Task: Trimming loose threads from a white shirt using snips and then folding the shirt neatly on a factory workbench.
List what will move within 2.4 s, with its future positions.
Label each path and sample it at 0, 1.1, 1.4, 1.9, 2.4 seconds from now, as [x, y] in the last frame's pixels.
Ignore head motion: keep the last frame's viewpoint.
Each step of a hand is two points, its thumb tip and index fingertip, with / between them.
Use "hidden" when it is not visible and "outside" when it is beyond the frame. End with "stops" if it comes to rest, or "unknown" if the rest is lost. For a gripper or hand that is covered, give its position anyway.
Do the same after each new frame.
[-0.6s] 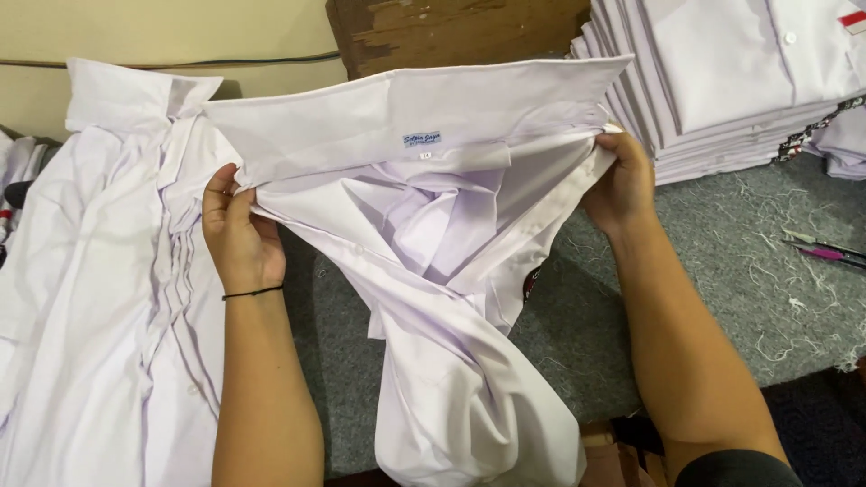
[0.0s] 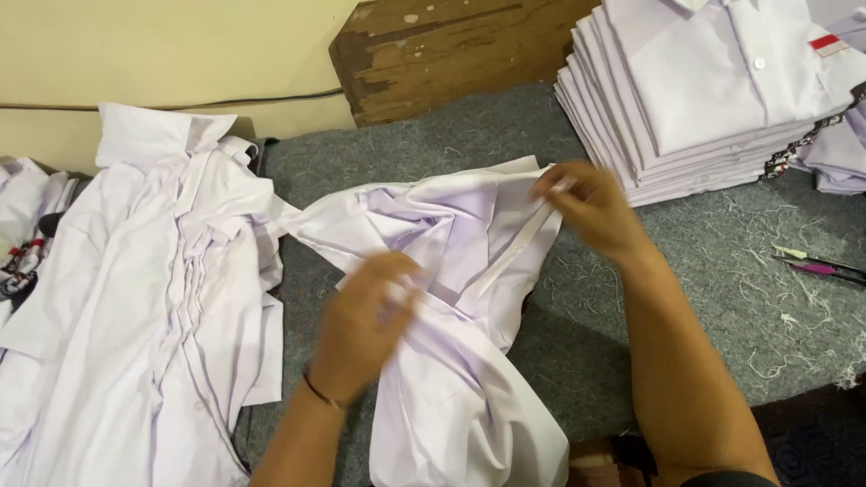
white collared shirt: [447, 291] [435, 321] [441, 319] [436, 336] [413, 364]
left hand: [407, 290]/[412, 274] [151, 381]/[161, 381] [418, 475]/[415, 394] outside outside
right hand: [543, 196]/[534, 197] [571, 197]/[575, 216] [571, 176]/[568, 171] [583, 164]/[581, 173] [577, 171]/[577, 175]

